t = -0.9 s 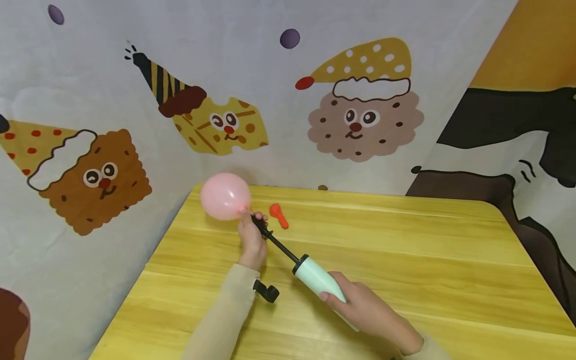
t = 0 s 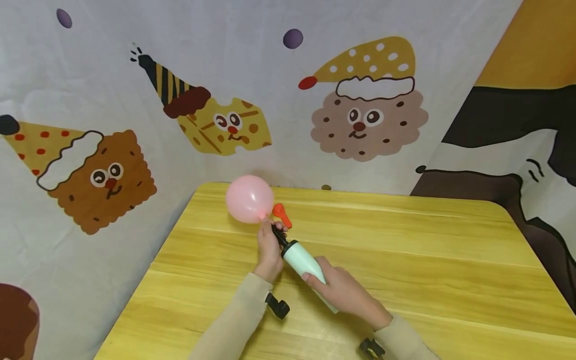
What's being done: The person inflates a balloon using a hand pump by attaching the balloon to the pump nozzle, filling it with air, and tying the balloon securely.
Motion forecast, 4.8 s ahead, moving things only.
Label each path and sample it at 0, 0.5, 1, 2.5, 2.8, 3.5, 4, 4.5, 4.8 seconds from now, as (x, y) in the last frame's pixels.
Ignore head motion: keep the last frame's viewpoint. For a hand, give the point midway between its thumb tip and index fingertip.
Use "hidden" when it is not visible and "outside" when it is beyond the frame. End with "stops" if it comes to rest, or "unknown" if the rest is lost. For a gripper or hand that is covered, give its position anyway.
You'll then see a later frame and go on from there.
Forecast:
pink balloon: (249, 199) (247, 203) (247, 192) (297, 197) (321, 202) (344, 198) (342, 191) (311, 220) (302, 229)
mint green hand pump: (303, 264) (306, 265) (355, 260) (429, 266) stops
left hand: (272, 221) (267, 220) (264, 213) (305, 240) (321, 246) (335, 260) (334, 266) (345, 255) (340, 251)
right hand: (307, 270) (311, 274) (366, 266) (391, 255) (336, 245) (333, 233) (337, 227) (332, 254) (332, 258)

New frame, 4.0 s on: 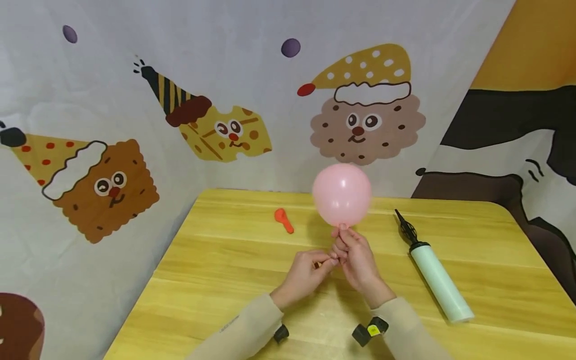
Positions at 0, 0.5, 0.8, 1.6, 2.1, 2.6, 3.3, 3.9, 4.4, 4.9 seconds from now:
pink balloon: (342, 195) (312, 224) (303, 233) (272, 240) (275, 242) (259, 233) (293, 294) (298, 306) (315, 296) (304, 291)
left hand: (336, 270) (346, 259) (342, 254) (311, 261) (314, 262) (296, 237) (314, 250) (328, 267) (322, 248) (312, 236)
right hand: (338, 230) (334, 258) (334, 262) (334, 267) (326, 271) (346, 262) (355, 211) (352, 205) (338, 232) (327, 261)

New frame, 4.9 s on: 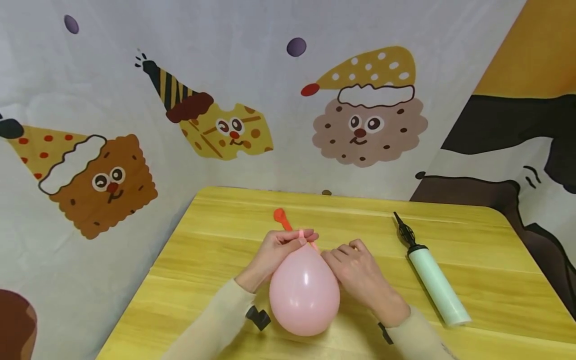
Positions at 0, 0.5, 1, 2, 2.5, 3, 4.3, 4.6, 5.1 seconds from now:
pink balloon: (304, 292) (308, 279) (306, 260) (318, 283) (315, 295) (317, 297) (320, 299) (317, 301) (310, 301)
left hand: (313, 237) (324, 248) (329, 250) (324, 245) (326, 251) (329, 251) (326, 244) (325, 247) (325, 249)
right hand: (327, 262) (329, 262) (326, 260) (337, 242) (326, 248) (331, 251) (339, 247) (336, 246) (334, 251)

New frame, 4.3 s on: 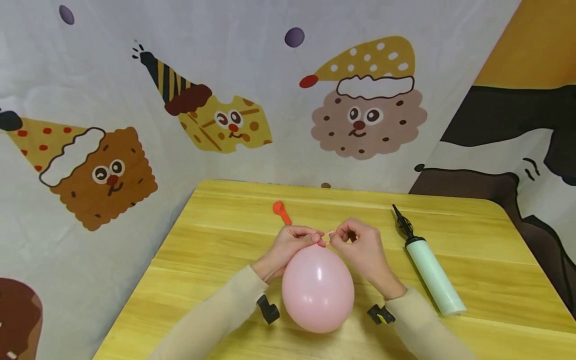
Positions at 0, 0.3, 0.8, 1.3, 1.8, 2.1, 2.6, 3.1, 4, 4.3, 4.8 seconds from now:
pink balloon: (318, 290) (313, 292) (308, 291) (304, 294) (313, 283) (311, 278) (308, 272) (310, 271) (318, 267) (322, 255) (314, 240)
left hand: (324, 237) (323, 239) (323, 242) (327, 249) (325, 238) (324, 235) (322, 230) (319, 228) (314, 220) (304, 222) (303, 236)
right hand: (336, 239) (333, 238) (332, 243) (333, 245) (338, 244) (336, 242) (331, 243) (325, 239) (324, 246) (331, 236) (330, 222)

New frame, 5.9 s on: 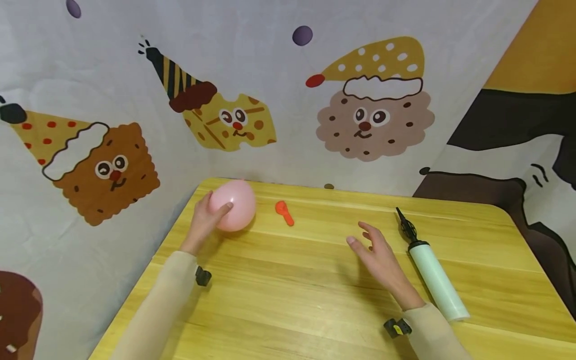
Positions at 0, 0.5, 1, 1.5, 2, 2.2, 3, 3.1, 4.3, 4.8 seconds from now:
pink balloon: (232, 206) (220, 197) stops
mint green hand pump: (432, 268) (432, 268) (432, 268) (432, 268) (432, 268) (432, 268) (430, 268) (429, 267) (411, 261) (375, 269)
left hand: (220, 197) (217, 199) (280, 216) (293, 221) (285, 218) (287, 213) (288, 213) stops

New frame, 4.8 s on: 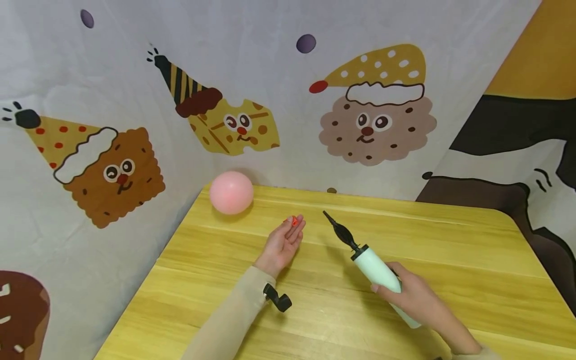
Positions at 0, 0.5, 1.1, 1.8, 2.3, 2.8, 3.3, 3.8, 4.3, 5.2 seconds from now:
mint green hand pump: (378, 273) (358, 278) (357, 278) (355, 277) (353, 277) (345, 275) (346, 273) (345, 272) (344, 269) (336, 272)
left hand: (295, 217) (296, 220) (300, 221) (312, 225) (312, 224) (310, 225) (305, 216) (314, 222) (306, 213) (304, 220)
right hand: (380, 277) (360, 283) (358, 283) unknown

